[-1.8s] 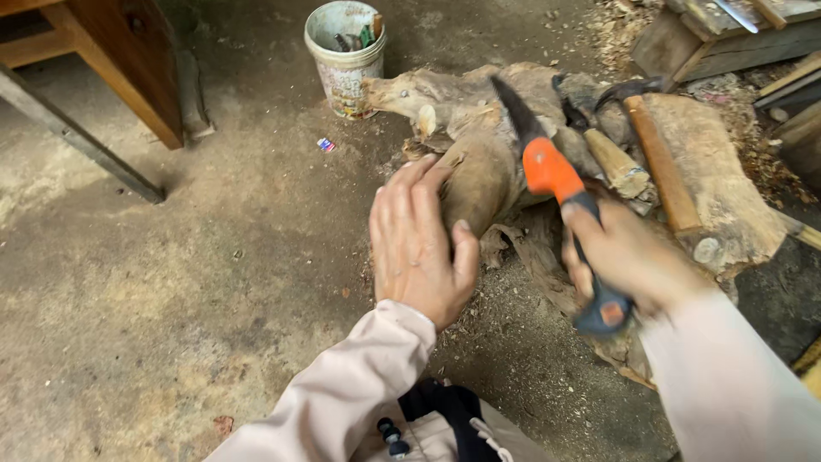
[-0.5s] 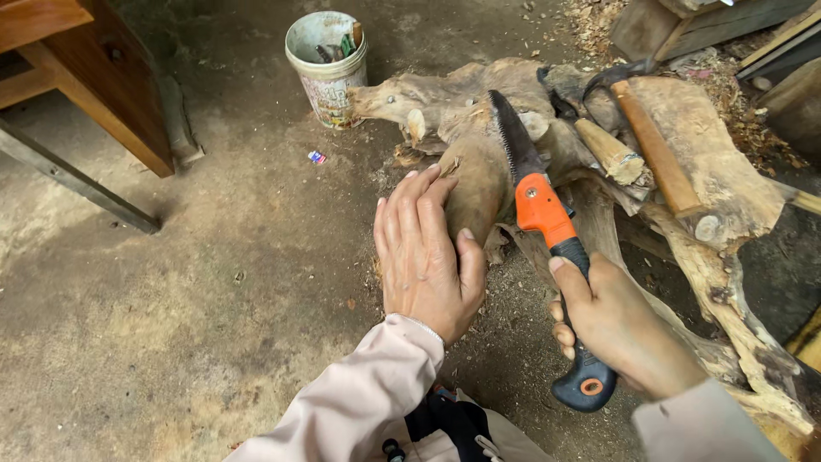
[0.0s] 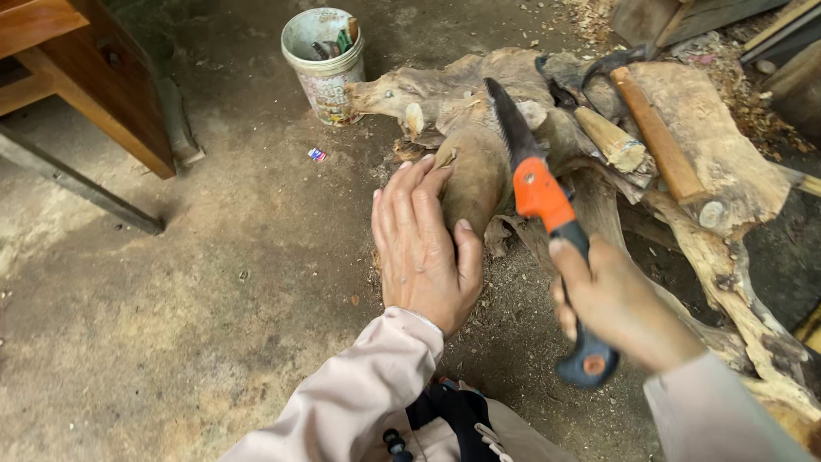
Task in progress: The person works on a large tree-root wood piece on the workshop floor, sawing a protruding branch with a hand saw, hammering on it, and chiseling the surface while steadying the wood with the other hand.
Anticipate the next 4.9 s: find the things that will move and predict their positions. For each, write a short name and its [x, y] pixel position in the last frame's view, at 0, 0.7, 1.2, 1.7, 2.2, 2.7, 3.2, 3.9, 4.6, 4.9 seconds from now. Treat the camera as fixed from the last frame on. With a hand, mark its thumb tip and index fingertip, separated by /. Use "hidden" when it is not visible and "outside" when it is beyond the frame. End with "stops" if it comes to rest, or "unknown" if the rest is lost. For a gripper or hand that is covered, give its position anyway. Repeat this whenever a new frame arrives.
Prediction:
orange and black folding hand saw: [549, 205] [541, 139] [543, 144] [546, 155] [534, 171] [535, 160] [574, 166] [580, 135] [559, 108] [557, 116]
left hand: [461, 227]/[440, 168] [461, 227]/[441, 171] [460, 228]/[441, 170] [464, 232]/[447, 177] [464, 236]/[449, 177] [462, 238]/[447, 181] [452, 224]/[428, 173] [453, 203]/[408, 161] [445, 199]/[403, 150] [450, 200]/[402, 150]
right hand: [550, 249]/[559, 279] [557, 173]/[563, 186] [559, 179]/[572, 208] [563, 195]/[573, 216] [535, 211]/[542, 234] [542, 193]/[548, 212] [610, 204]/[603, 179] [632, 160]/[623, 142] [605, 130]/[598, 110] [609, 148]/[601, 128]

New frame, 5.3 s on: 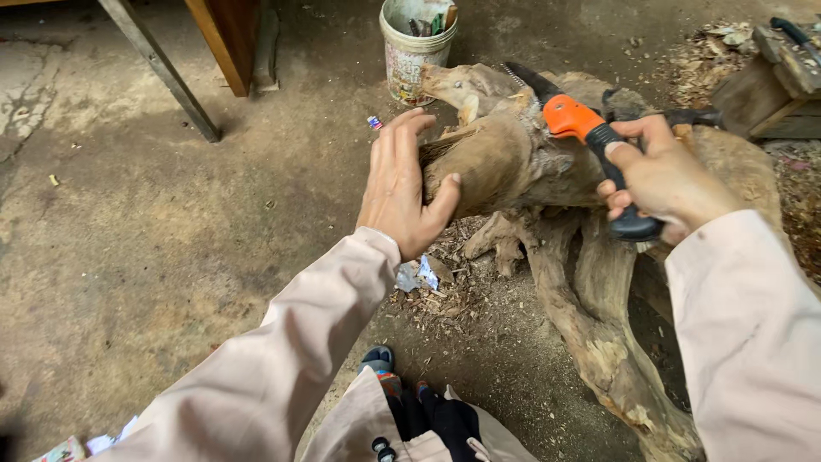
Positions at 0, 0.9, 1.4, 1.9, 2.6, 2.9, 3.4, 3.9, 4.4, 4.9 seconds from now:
orange and black folding hand saw: [579, 123] [606, 169] [600, 186] [592, 187] [596, 184] [569, 155] [565, 145] [569, 143] [567, 151] [571, 162]
right hand: [610, 152]/[610, 139] [632, 215]/[636, 191] [623, 237]/[634, 211] [605, 234]/[616, 220] [617, 233]/[627, 217] [580, 196]/[588, 183] [579, 193]/[588, 178] [583, 183]/[594, 168] [580, 199]/[590, 184] [579, 208]/[594, 196]

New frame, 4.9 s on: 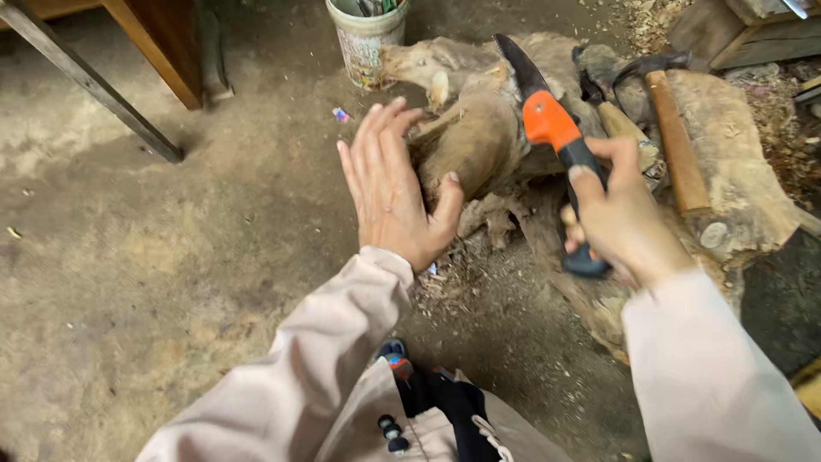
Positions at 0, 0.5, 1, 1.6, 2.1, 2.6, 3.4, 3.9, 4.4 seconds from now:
orange and black folding hand saw: [557, 128] [549, 154] [542, 170] [568, 159] [603, 126] [651, 126] outside [708, 31] [625, 98]
wooden-handled chisel: [613, 121] [613, 121] [613, 121] [613, 121] [613, 121] [613, 121] [613, 121] [606, 125] [566, 101]
left hand: [447, 179]/[412, 113] [446, 184]/[410, 118] [442, 183]/[411, 121] [442, 189]/[420, 125] [447, 184]/[421, 120] [442, 194]/[422, 127] [581, 133]/[574, 111] [638, 159]/[570, 119] [585, 136]/[545, 148]
right hand: [572, 174]/[584, 159] [557, 209]/[575, 191] [540, 227]/[564, 210] [586, 202]/[592, 182] [679, 174]/[659, 150] [745, 159]/[695, 164] [521, 281]/[516, 277] [730, 88]/[732, 78] [631, 139]/[643, 120]

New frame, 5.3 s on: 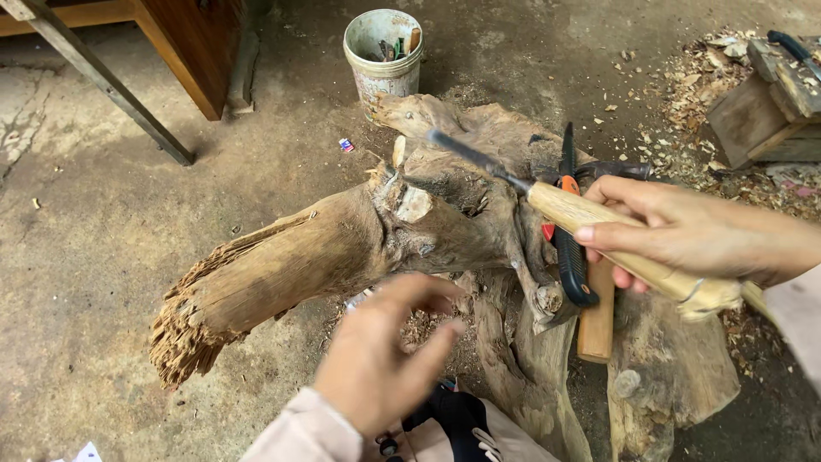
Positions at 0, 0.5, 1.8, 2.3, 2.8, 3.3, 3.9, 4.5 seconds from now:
wooden-handled chisel: [577, 216] [558, 171] [570, 167] [584, 205] [576, 193] [568, 164] [569, 205] [610, 156]
left hand: [455, 327]/[451, 295] [261, 233]/[256, 229] [259, 235]/[246, 235] [263, 238]/[250, 238] [261, 237]/[248, 237] [260, 235]/[247, 231] [262, 241]/[250, 239] [261, 233]/[245, 229]
right hand: [575, 237]/[586, 236] [569, 183]/[577, 182] [581, 177]/[590, 180] [602, 200]/[605, 217] [583, 191]/[580, 206] [565, 171]/[580, 185] [560, 207]/[567, 219] [599, 165]/[611, 160]

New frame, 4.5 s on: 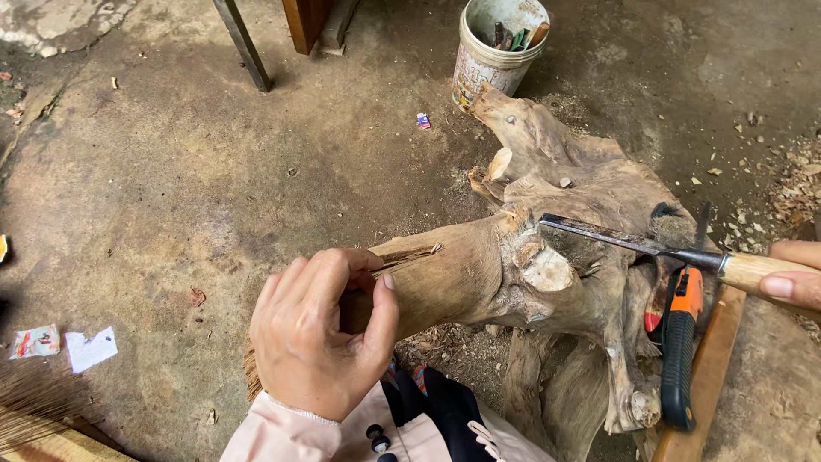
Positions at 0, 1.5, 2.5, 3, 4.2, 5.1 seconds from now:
wooden-handled chisel: [757, 275] [739, 295] [809, 282] [764, 219] [754, 226] [747, 256]
wooden-handled claw hammer: [712, 353] [712, 353] [712, 353] [703, 376] outside outside
left hand: [383, 282]/[369, 275] [703, 318]/[733, 272] outside outside outside outside/[820, 295]
right hand: [741, 280]/[753, 276] outside outside [681, 373]/[715, 393] outside outside

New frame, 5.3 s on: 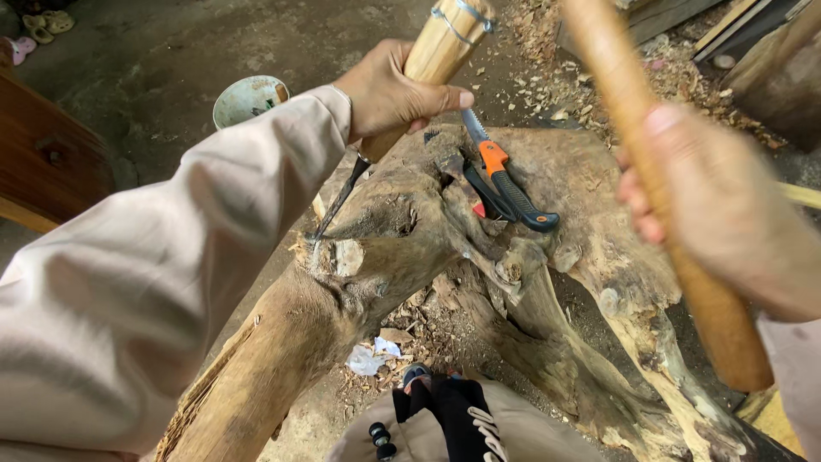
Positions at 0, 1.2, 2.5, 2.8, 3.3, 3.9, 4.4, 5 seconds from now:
wooden-handled chisel: [398, 113] [408, 127] [472, 142] [350, 144] [262, 226] [390, 148] [443, 195] [454, 204]
wooden-handled claw hammer: [654, 160] [664, 139] [701, 215] [564, 167] [506, 167] stops
left hand: [468, 103]/[455, 92] [477, 130]/[463, 122] [547, 161]/[545, 113] [415, 153]/[399, 109] [314, 213]/[310, 187] [316, 159]/[285, 104] [314, 226]/[319, 219] [306, 240]/[308, 230]
right hand: [666, 112]/[632, 164] [671, 141]/[634, 190] [690, 216]/[690, 247] [549, 165]/[578, 165] [520, 135]/[551, 124] [417, 181]/[425, 181] [473, 233]/[470, 241] [510, 249]/[520, 231]

